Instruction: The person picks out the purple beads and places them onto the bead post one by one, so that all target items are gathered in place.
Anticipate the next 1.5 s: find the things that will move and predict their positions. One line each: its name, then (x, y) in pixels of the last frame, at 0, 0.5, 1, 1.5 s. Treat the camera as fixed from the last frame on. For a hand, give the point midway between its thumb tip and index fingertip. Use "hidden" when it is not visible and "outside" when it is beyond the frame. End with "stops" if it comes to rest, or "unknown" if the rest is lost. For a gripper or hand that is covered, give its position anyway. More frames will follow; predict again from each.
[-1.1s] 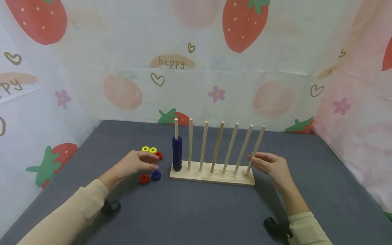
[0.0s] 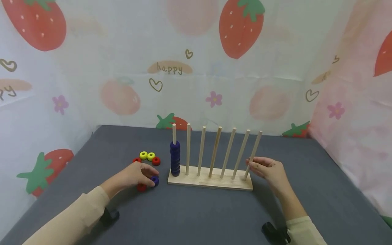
dark purple bead: (154, 181) (156, 162) (160, 139) (164, 124)
left hand: (159, 176) (159, 158) (163, 139) (166, 125)

